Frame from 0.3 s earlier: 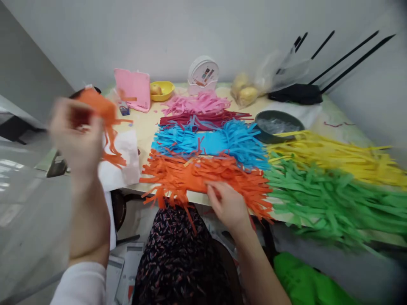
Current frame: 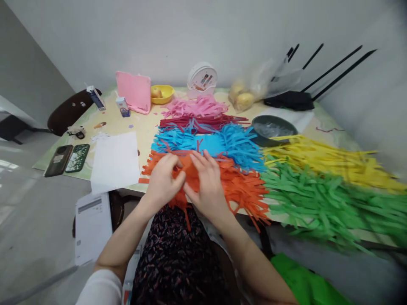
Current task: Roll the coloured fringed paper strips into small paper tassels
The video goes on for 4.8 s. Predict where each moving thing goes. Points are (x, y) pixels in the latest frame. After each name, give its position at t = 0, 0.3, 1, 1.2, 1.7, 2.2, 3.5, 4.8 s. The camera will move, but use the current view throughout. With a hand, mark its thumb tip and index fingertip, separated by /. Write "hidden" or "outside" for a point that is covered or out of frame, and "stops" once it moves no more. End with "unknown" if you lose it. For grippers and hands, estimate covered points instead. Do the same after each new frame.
orange fringed paper strip: (189, 168) (193, 167) (200, 164) (199, 167) (203, 162) (200, 163) (207, 168) (202, 169)
left hand: (180, 171)/(181, 173) (175, 171)/(185, 164) (181, 160)/(185, 162) (173, 177)/(185, 169) (189, 163)/(182, 165) (192, 166)/(194, 162) (188, 167)/(193, 171) (189, 166)/(186, 164)
right hand: (188, 180)/(188, 157) (214, 172)/(198, 165) (224, 163)/(211, 165) (232, 167)/(214, 174) (216, 166)/(205, 140) (208, 164)/(211, 166) (226, 174)/(221, 173) (215, 167)/(215, 166)

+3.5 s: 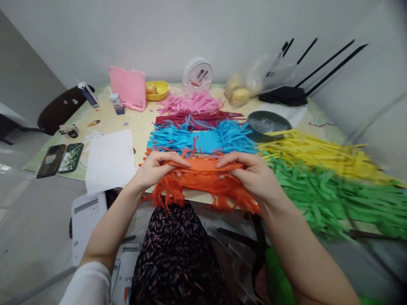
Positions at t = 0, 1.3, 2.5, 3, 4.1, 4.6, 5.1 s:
orange fringed paper strip: (202, 165) (197, 166) (197, 166) (198, 170) (196, 179) (192, 176) (208, 148)
left hand: (183, 165)/(188, 168) (185, 163)/(182, 162) (177, 167)/(187, 172) (190, 168)/(189, 172) (190, 180)/(195, 179) (183, 176)/(192, 176) (207, 153)/(212, 145)
right hand: (222, 171)/(217, 169) (211, 164)/(211, 162) (208, 166)/(202, 162) (207, 169)/(208, 169) (207, 186)/(195, 189) (192, 178)/(192, 183) (207, 154)/(203, 153)

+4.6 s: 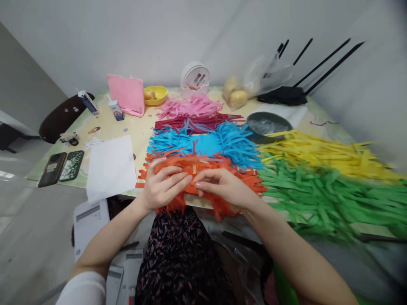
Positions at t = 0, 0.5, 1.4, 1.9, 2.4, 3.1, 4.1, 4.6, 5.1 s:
orange fringed paper strip: (192, 183) (210, 153) (204, 148) (200, 152) (199, 161) (193, 166) stops
left hand: (184, 182)/(192, 183) (207, 160)/(211, 152) (200, 147)/(198, 147) (196, 153)/(195, 154) (196, 162)/(197, 163) (189, 168)/(192, 167) (192, 170)/(192, 170) stops
right hand: (192, 185)/(193, 190) (207, 161)/(202, 160) (249, 127)/(253, 123) (263, 118)/(261, 117) (200, 166)/(197, 164) (196, 166)/(194, 167) (196, 166)/(193, 168) (197, 166)/(195, 168) (196, 169)/(195, 171)

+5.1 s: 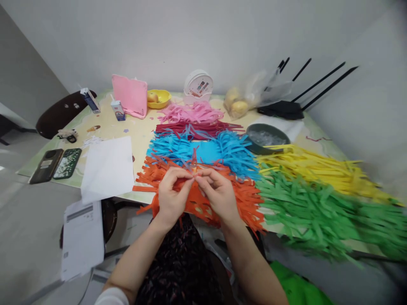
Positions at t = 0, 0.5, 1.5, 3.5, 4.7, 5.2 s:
orange fringed paper strip: (195, 176) (196, 179) (183, 176) (130, 129) stops
black smartphone: (46, 166) (46, 166) (46, 166) (85, 188) (153, 199) (157, 202)
left hand: (193, 178)/(193, 180) (199, 183)/(197, 179) (176, 176)/(179, 175) (63, 196)/(94, 175) (139, 198)/(157, 191) (145, 200)/(165, 196)
right hand: (197, 176)/(196, 179) (198, 179)/(198, 180) (191, 168)/(189, 172) unknown

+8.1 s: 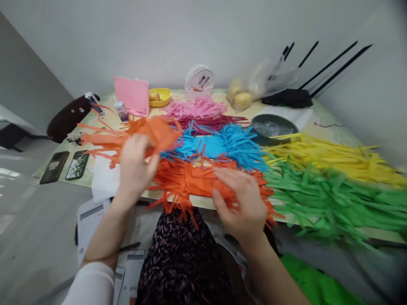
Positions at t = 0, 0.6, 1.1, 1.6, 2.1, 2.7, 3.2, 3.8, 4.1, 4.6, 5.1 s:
orange fringed paper strip: (155, 136) (187, 169) (193, 162) (194, 166) (195, 167) (195, 165) (199, 169) (202, 175) stops
left hand: (148, 151)/(149, 150) (166, 172)/(175, 170) (165, 165)/(177, 159) (182, 168)/(178, 166) (183, 166)/(176, 171) (183, 170)/(170, 171) (186, 169)/(173, 170) (181, 173)/(182, 177) (184, 173)/(178, 177) (187, 174)/(182, 173) (185, 174)/(190, 176)
right hand: (207, 191)/(205, 175) (209, 168)/(198, 167) (223, 165)/(202, 158) (223, 166)/(205, 169) (201, 169)/(205, 170) (204, 169)/(224, 169) (213, 170)/(217, 172) (222, 177)/(221, 186) (219, 177)/(219, 185) (215, 177)/(215, 176) (218, 176)/(213, 178)

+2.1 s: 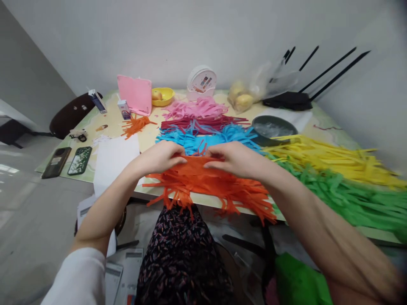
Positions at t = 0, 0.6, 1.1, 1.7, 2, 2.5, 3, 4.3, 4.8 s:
orange fringed paper strip: (197, 163) (198, 160) (202, 164) (205, 169) (203, 170) (202, 171) (204, 170) (200, 177) (199, 168)
left hand: (186, 161)/(179, 166) (186, 165)/(173, 165) (189, 164)/(176, 165) (184, 168)/(185, 171) (187, 168)/(181, 171) (190, 169)/(185, 168) (188, 169)/(192, 171) (190, 178)/(194, 180) (193, 176)/(201, 178)
right hand: (203, 165)/(207, 166) (207, 164)/(226, 164) (216, 165)/(220, 168) (225, 172)/(223, 180) (222, 172)/(221, 179) (217, 172)/(217, 171) (220, 171)/(215, 174) (222, 183)/(210, 186) (216, 180)/(205, 171)

